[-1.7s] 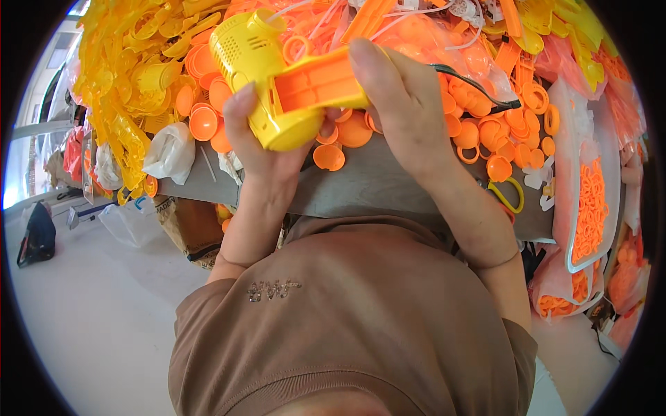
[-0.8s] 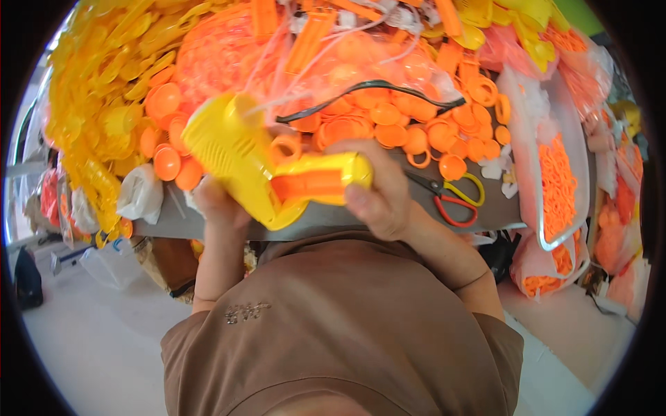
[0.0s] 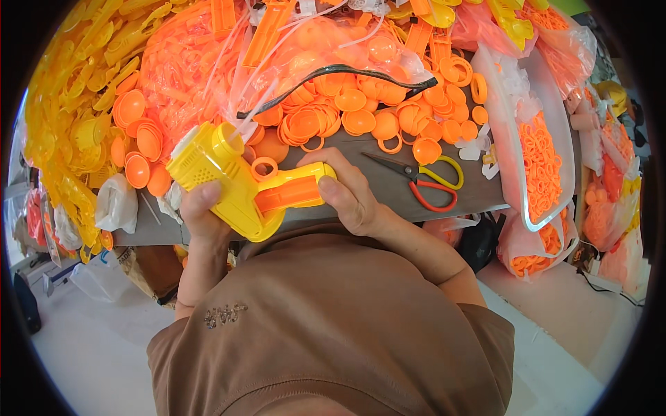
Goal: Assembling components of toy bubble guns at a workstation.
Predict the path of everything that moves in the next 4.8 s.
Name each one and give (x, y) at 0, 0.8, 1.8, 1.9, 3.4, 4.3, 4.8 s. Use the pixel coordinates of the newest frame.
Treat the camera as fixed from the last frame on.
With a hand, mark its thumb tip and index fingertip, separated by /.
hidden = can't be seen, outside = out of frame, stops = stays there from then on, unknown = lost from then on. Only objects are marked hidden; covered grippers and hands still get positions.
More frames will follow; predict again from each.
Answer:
yellow toy bubble gun: (237, 187) (264, 178) (281, 180) (279, 180) (295, 196) (270, 162) (259, 165)
orange bottle socket collar: hidden hidden (315, 147) (315, 146) (330, 174) (284, 112) (273, 115)
small orange handle end cap: hidden hidden hidden hidden (380, 133) (383, 155) (364, 168)
left hand: (205, 186)/(225, 138) (254, 175)/(256, 124) (285, 186)/(291, 138) (285, 186)/(291, 138) (317, 223)/(302, 149) (262, 151)/(264, 104) (244, 156)/(250, 111)
right hand: (318, 189)/(302, 168) (391, 154)/(396, 146) (324, 168)/(314, 130) (321, 168)/(312, 130) (381, 143)/(386, 128) (401, 158)/(394, 136) (378, 168)/(365, 136)

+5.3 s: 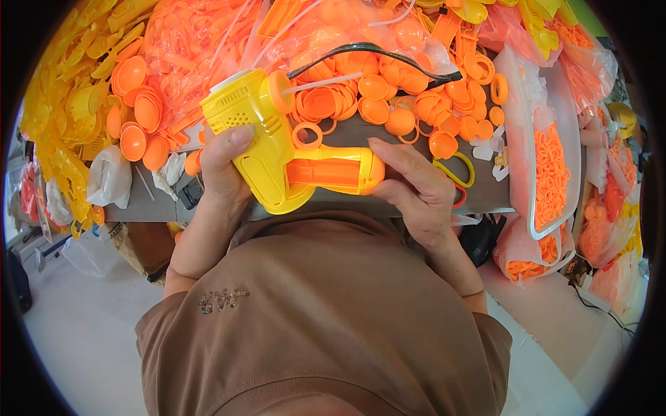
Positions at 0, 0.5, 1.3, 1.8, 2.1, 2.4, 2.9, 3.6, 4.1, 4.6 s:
yellow toy bubble gun: (265, 148) (258, 178) (255, 172) (286, 162) (303, 168) (316, 165) (311, 165) (320, 160) (338, 171) (328, 171)
orange bottle socket collar: (281, 92) (281, 143) (263, 136) (307, 134) (339, 141) (361, 142) (352, 143) (367, 140) (387, 166) (379, 167)
small orange handle end cap: (375, 172) (363, 222) (352, 204) (373, 190) (382, 197) (385, 201) (385, 201) (385, 197) hidden hidden
orange nozzle ring: hidden hidden hidden hidden hidden hidden hidden (497, 72) (349, 118) (350, 120)
left hand: (238, 131)/(265, 88) (241, 190)/(277, 119) (229, 185)/(269, 122) (285, 178)/(279, 104) (315, 183)/(301, 103) (332, 186)/(319, 103) (325, 182)/(320, 106) (344, 180)/(333, 101) (364, 202)/(367, 126) (350, 194)/(365, 108)
right hand: (372, 190)/(372, 141) (364, 234)/(347, 197) (355, 217)/(337, 187) (492, 76)/(495, 60) (482, 63)/(480, 58) (503, 67)/(503, 63) (492, 83)/(490, 70) (490, 78)/(497, 62) (368, 134)/(350, 102) (378, 129)/(342, 70)

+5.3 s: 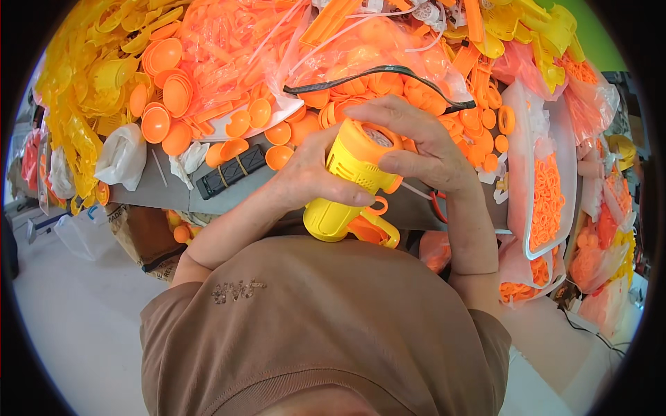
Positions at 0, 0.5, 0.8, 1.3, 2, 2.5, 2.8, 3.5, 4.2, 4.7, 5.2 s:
yellow toy bubble gun: (352, 182) (353, 199) (349, 204) (343, 206) (345, 199) (366, 197) (377, 200) (336, 175) stops
orange bottle socket collar: (393, 183) (390, 201) (386, 206) (378, 207) (391, 202) (401, 198) (414, 208) (373, 200) stops
orange nozzle ring: (369, 142) (367, 166) (360, 173) (354, 171) (358, 169) (383, 163) (397, 157) (408, 159) (402, 155) (395, 154) (387, 154)
orange oblong top trim piece: hidden hidden hidden hidden hidden hidden hidden hidden (247, 126) (322, 150) (344, 141)
left hand: (367, 196)/(380, 145) (362, 221)/(374, 167) (354, 225)/(371, 173) (356, 220)/(356, 145) (359, 211)/(360, 152) (377, 234)/(382, 166) (377, 248)/(386, 185) (283, 143)/(283, 121) (268, 130)/(257, 118) (319, 187)/(326, 135) (333, 203)/(329, 137)
right hand: (379, 168)/(352, 117) (379, 186)/(347, 145) (377, 191)/(342, 156) (372, 196)/(362, 162) (359, 200)/(373, 163) (393, 185)/(390, 139) (382, 170)/(381, 153) (404, 157)/(387, 134) (390, 157)/(384, 127) (378, 160)/(372, 130) (371, 151)/(367, 136)

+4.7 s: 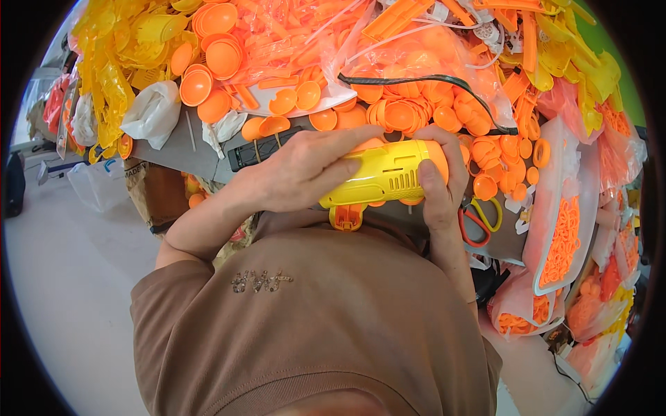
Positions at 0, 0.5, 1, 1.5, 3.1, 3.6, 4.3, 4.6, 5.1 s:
yellow toy bubble gun: (375, 177) (373, 175) (401, 167) (403, 166) (363, 263) (370, 258) (359, 302) (373, 250) (389, 199)
orange bottle socket collar: (411, 201) (404, 202) (435, 202) (433, 198) hidden hidden hidden hidden (403, 227)
orange nozzle ring: (438, 163) (430, 162) (474, 169) (474, 168) hidden hidden hidden hidden hidden
orange oblong top trim piece: (368, 145) (390, 140) (407, 137) (413, 134) (367, 256) (385, 244) (375, 310) (399, 237) (401, 168)
orange dome cap: (196, 87) (196, 87) (196, 87) (199, 81) (310, 248) (323, 240) (308, 302) (327, 234) (344, 188)
left hand: (358, 181)/(375, 130) (365, 200)/(375, 133) (214, 91)/(198, 82) (202, 88)/(196, 90) (375, 175)/(397, 210) (377, 163)/(400, 219) (399, 237)/(400, 267) (397, 151)/(408, 208) (374, 193)/(386, 156)
right hand: (422, 166)/(419, 134) (413, 156)/(411, 140) (469, 165)/(461, 139) (470, 163)/(465, 137) (413, 293)/(416, 275) (430, 282)/(428, 256) (414, 337)/(418, 311) (446, 280)/(440, 253) (457, 187)/(459, 176)

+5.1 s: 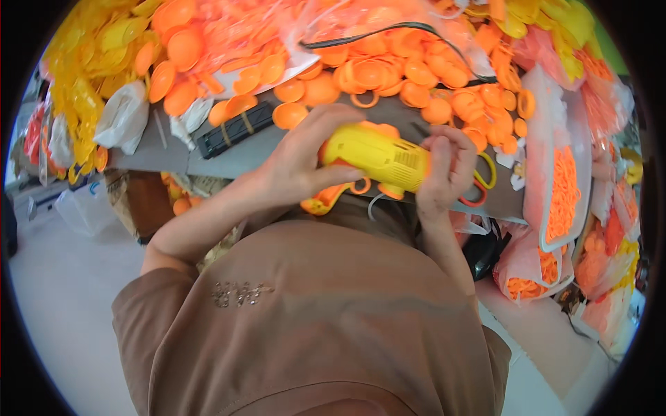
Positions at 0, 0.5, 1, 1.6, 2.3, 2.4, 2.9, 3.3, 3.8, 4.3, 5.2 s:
yellow toy bubble gun: (369, 161) (375, 129) (374, 139) (372, 131) stops
orange bottle socket collar: (391, 192) (400, 160) (397, 171) (398, 163) stops
orange nozzle ring: hidden (430, 131) (428, 145) (426, 135) (430, 131) (431, 131) stops
orange oblong top trim piece: (379, 129) (372, 100) (372, 109) (368, 102) (373, 100) stops
orange dome cap: (317, 155) (328, 122) (323, 127) (325, 127) (327, 126) (329, 112) stops
orange oval trim ring: hidden hidden hidden hidden (504, 103) (484, 111) (360, 166) (364, 126) stops
left hand: (353, 158)/(360, 118) (349, 148)/(342, 98) (348, 154)/(344, 102) (345, 147)/(339, 98) (356, 145)/(352, 101) (361, 154)/(356, 110) (348, 162)/(356, 147) (330, 118)/(342, 96) (346, 126)/(349, 103) (270, 86)/(287, 63) (259, 78)/(266, 58)
right hand: (443, 143)/(443, 131) (430, 141)/(446, 128) (461, 136)/(465, 129) (506, 83)/(508, 81) (512, 84)/(511, 88) (438, 129)/(436, 125) (379, 174)/(382, 162) (383, 143)/(373, 116) (380, 148)/(372, 119) (510, 171)/(517, 160) (496, 175)/(505, 160)

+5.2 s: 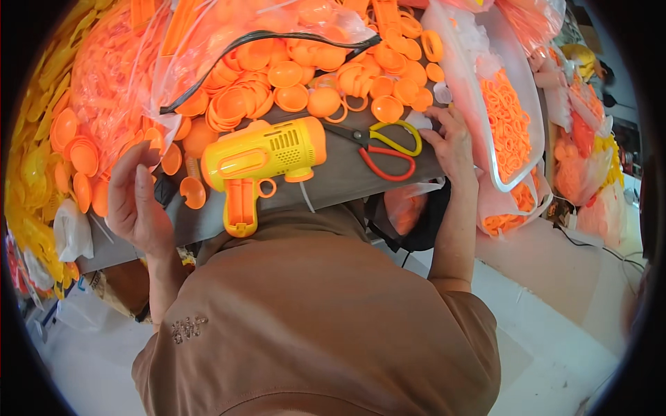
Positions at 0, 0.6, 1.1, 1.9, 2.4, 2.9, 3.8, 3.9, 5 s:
yellow BUBBLE sticker: (419, 122) (419, 119) (393, 108) (269, 132) (252, 141) (264, 138) (257, 168) (277, 150) (249, 157)
white sticker backing paper: (419, 122) (419, 119) (393, 108) (207, 154) (209, 162) (189, 173) (202, 183) hidden hidden
left hand: (139, 169)/(137, 147) (160, 172)/(159, 149) (223, 164)/(225, 130) (195, 134)/(202, 121) (221, 148)/(234, 157) (228, 165)/(227, 161) (228, 178)/(232, 179) (220, 178)/(218, 167) (225, 192)/(232, 165)
right hand: (425, 132)/(430, 113) (427, 128)/(432, 119) (402, 119)/(405, 97) (294, 117)/(287, 117) (280, 132)/(260, 136) (256, 160)/(256, 149) (282, 175)/(278, 159) (299, 157)/(296, 141) (274, 160)/(253, 128)

